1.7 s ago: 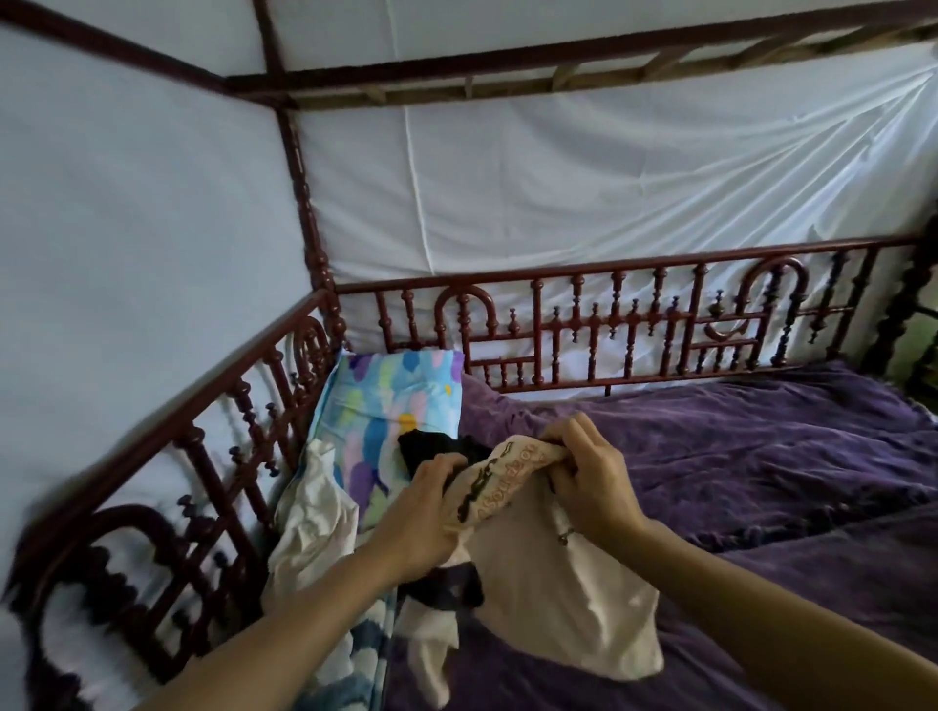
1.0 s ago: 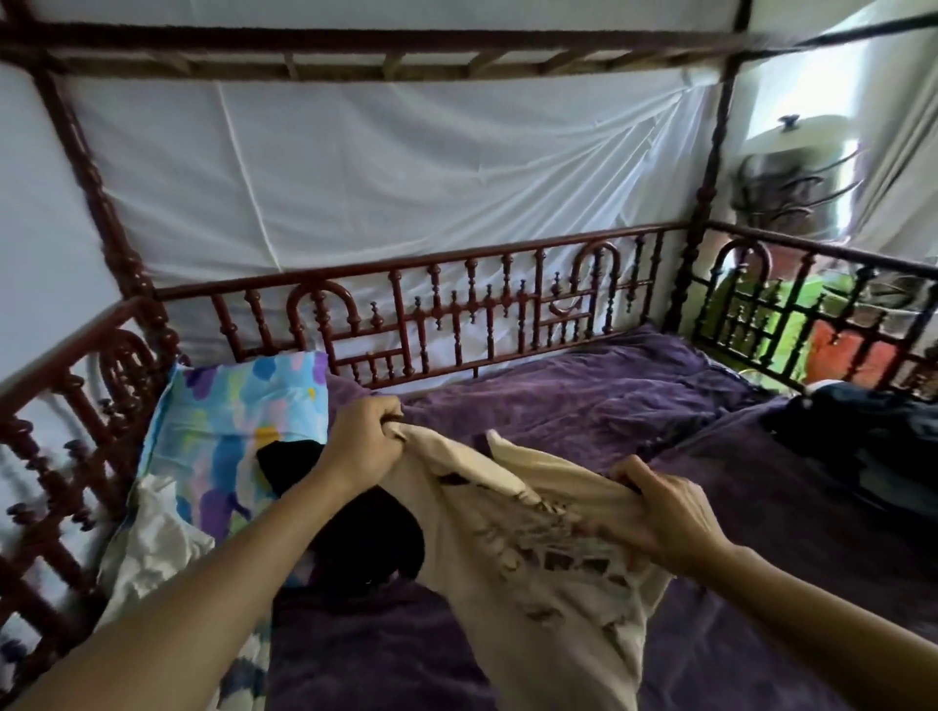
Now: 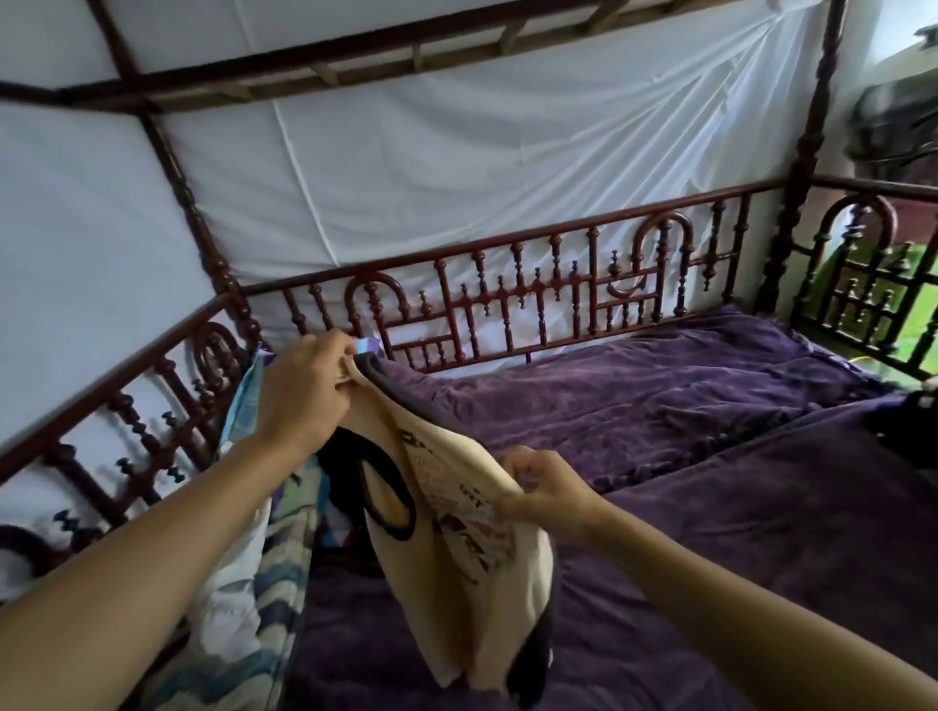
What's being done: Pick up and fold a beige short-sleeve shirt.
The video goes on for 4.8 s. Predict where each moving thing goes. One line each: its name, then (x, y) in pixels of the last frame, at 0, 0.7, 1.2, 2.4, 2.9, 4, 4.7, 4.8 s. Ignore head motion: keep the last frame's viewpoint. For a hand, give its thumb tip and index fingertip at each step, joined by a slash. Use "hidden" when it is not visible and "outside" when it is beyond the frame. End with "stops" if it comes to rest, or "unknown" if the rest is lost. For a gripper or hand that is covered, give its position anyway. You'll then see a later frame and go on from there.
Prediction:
beige printed shirt with dark trim: (454, 528) (446, 524) (604, 534) (807, 580) (764, 583) (751, 571) (755, 585) (757, 586)
left hand: (336, 380)/(345, 351) (375, 380)/(383, 381) (587, 379)/(595, 370) (695, 541)/(685, 537) (615, 512)/(617, 518) (599, 479)/(592, 471) outside outside/(739, 696)
right hand: (494, 509)/(507, 504) (489, 524)/(498, 476) (775, 542)/(780, 553) (843, 532)/(845, 535) (761, 483)/(766, 488) (717, 516)/(717, 489) outside/(871, 693) outside/(891, 685)

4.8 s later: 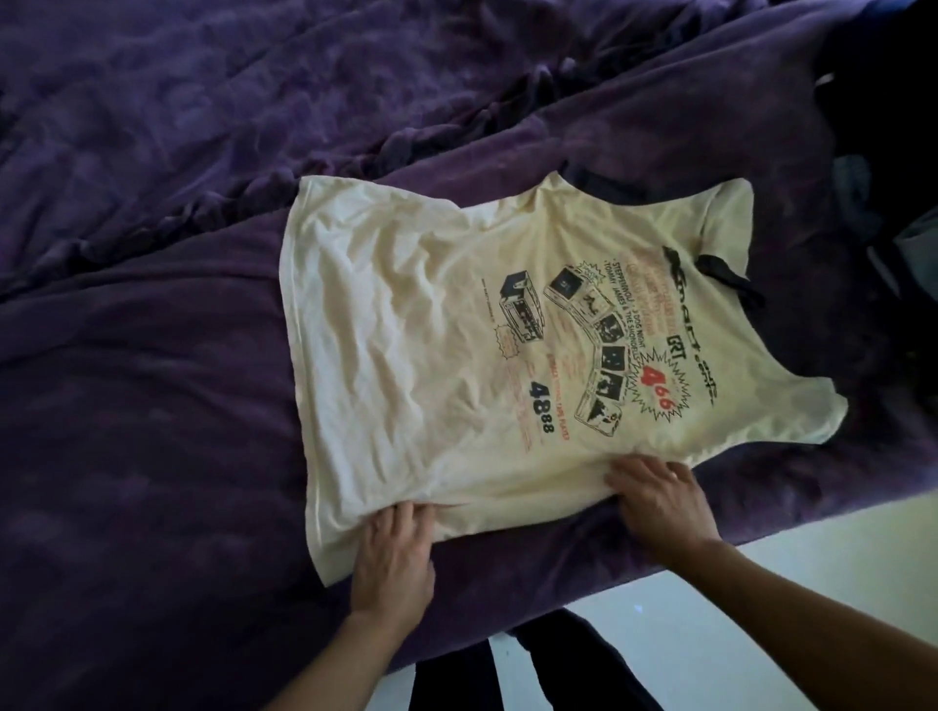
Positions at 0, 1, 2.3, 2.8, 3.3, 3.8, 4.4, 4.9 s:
beige printed shirt with dark trim: (513, 364) (589, 440) (545, 263) (601, 264) (621, 243) (537, 278) (450, 291) (363, 320)
left hand: (429, 575)/(429, 518) (348, 607)/(361, 597) (507, 343)/(504, 325) (594, 367)/(617, 313) (557, 376)/(553, 347) (564, 339)/(558, 294) (427, 385)/(426, 367) (298, 384)/(286, 365)
right hand: (630, 525)/(616, 493) (720, 480)/(702, 461) (753, 211)/(738, 208) (702, 245)/(715, 255) (730, 180)/(716, 180) (655, 238)/(657, 232) (512, 238)/(525, 206) (416, 309)/(412, 275)

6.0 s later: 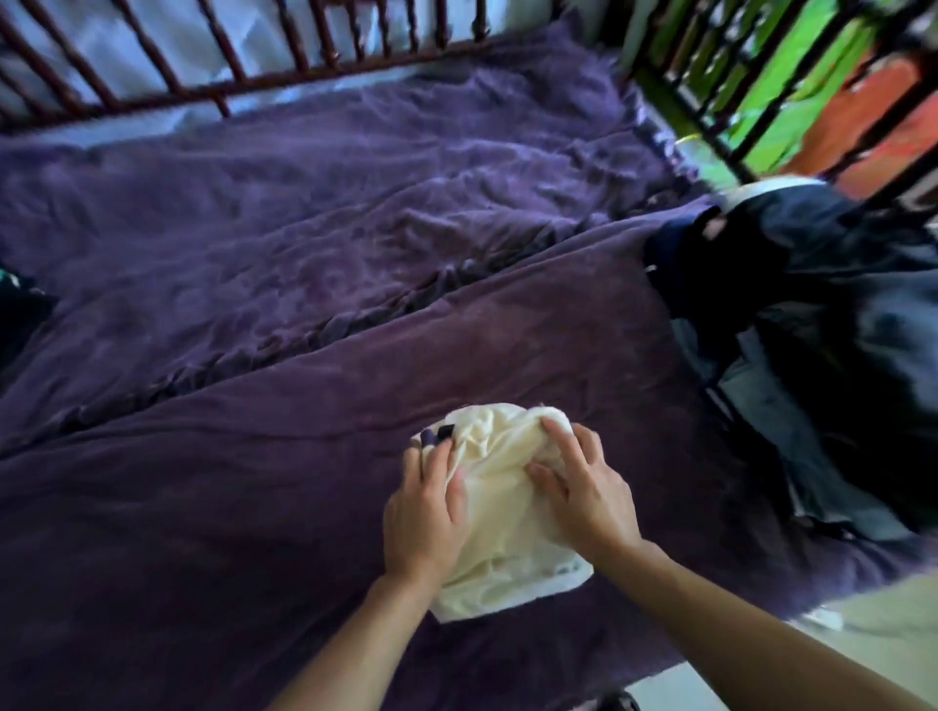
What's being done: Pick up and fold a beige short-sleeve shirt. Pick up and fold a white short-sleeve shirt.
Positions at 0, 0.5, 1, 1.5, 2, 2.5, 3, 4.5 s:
beige printed shirt with dark trim: (501, 506) outside outside outside outside stops
left hand: (462, 483)/(456, 453) outside outside (934, 343)/(901, 300) (819, 626)/(762, 610) unknown
right hand: (532, 466)/(543, 419) outside outside outside (885, 412)/(823, 372) unknown

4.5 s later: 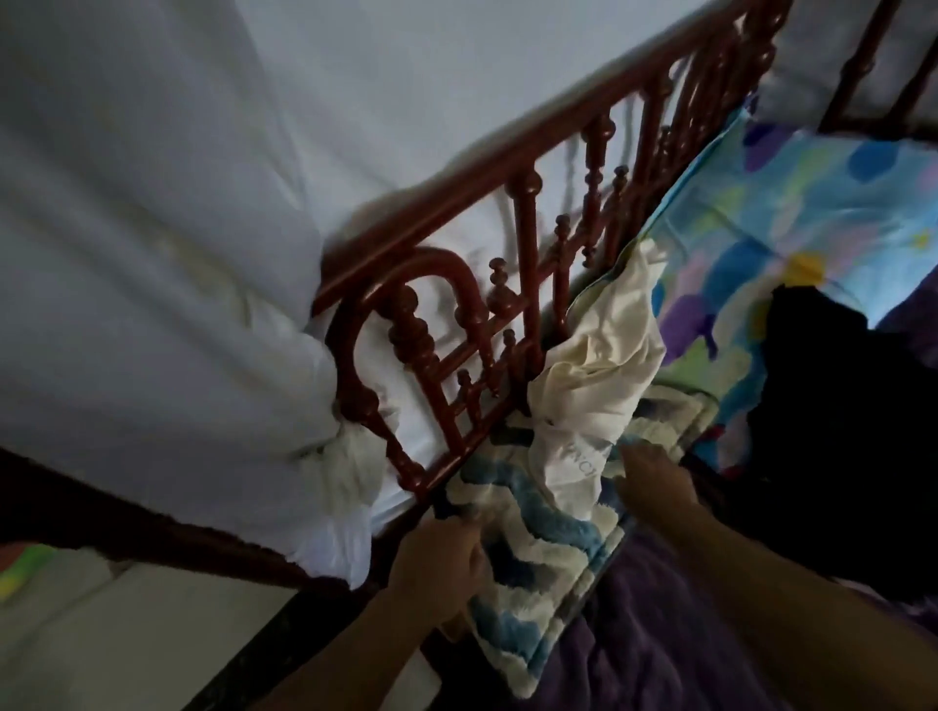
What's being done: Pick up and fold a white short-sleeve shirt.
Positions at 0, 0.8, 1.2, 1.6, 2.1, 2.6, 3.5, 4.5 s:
white T-shirt with large black letters: (595, 378) (592, 477) (656, 540) outside outside hidden hidden hidden
left hand: (478, 535)/(470, 545) (558, 494)/(559, 466) (603, 417)/(659, 407) outside unknown
right hand: (618, 480)/(617, 446) (637, 435)/(625, 467) (878, 583)/(912, 622) unknown

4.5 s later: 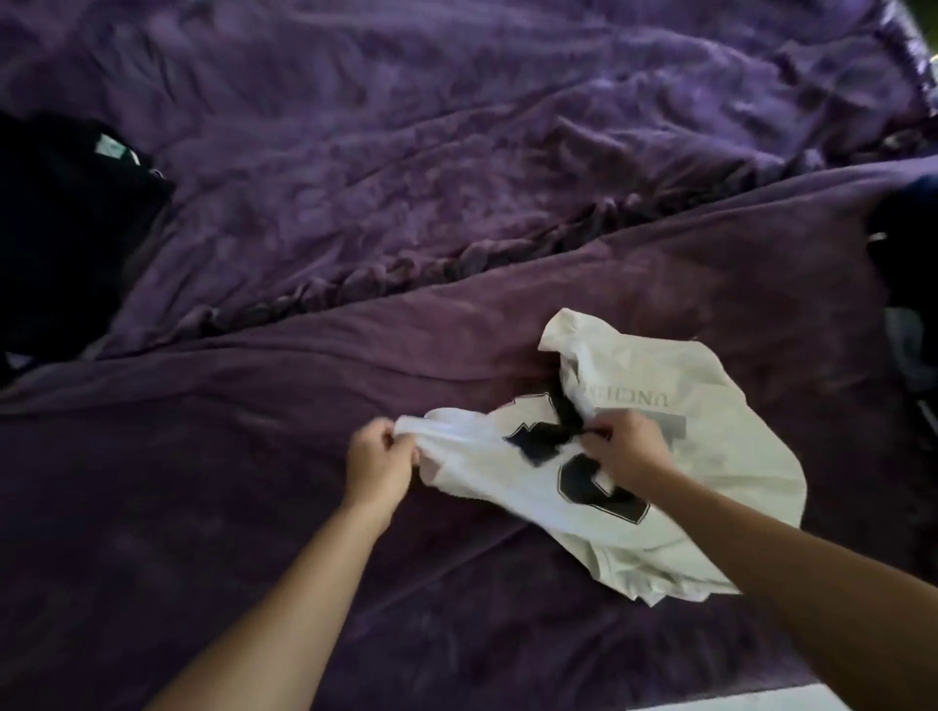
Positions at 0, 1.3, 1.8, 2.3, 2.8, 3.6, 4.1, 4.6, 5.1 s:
white T-shirt with large black letters: (645, 462) (624, 431) (577, 496) (476, 510) (388, 491) (413, 426) (426, 425) (417, 464) (433, 506)
left hand: (409, 444)/(412, 452) (534, 445)/(523, 424) (495, 471)/(497, 466) (281, 407)/(264, 422) (167, 504)/(174, 468) (254, 269)/(246, 276) (425, 529)/(407, 546) (420, 652)/(420, 650) (358, 647)/(358, 626)
right hand: (585, 440)/(580, 443) (612, 593)/(600, 601) outside (399, 641)/(387, 623) (232, 608)/(255, 580) (578, 262)/(579, 269) (571, 474)/(602, 458) (632, 523)/(649, 555) (648, 543)/(632, 520)

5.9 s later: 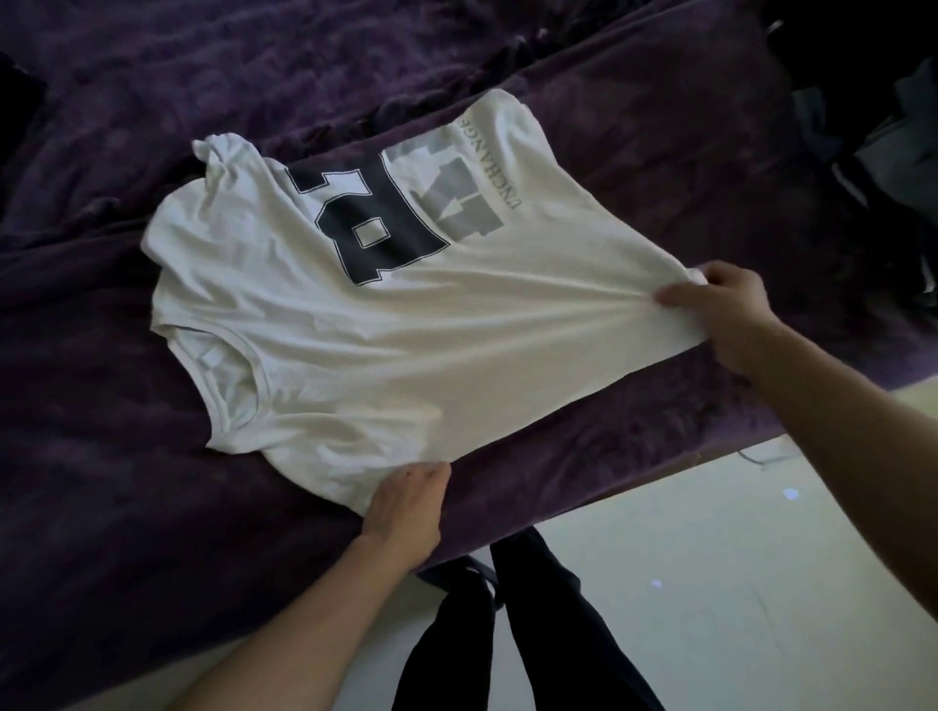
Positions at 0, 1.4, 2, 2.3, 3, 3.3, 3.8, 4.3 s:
white T-shirt with large black letters: (418, 315) (370, 227) (365, 233) (375, 224) (359, 211) (295, 238) (291, 245) (277, 267)
left hand: (422, 499)/(442, 470) (186, 196)/(188, 186) (261, 283)/(261, 241) (194, 244)/(184, 221) (348, 271)/(342, 243) (281, 302)/(267, 279) (193, 276)/(166, 258) (192, 303)/(141, 298)
right hand: (652, 301)/(679, 288) (511, 86)/(512, 82) (452, 228)/(433, 199) (537, 161)/(528, 127) (465, 110)/(474, 88) (329, 235)/(330, 200) (222, 151)/(247, 143) (266, 246)/(233, 243)

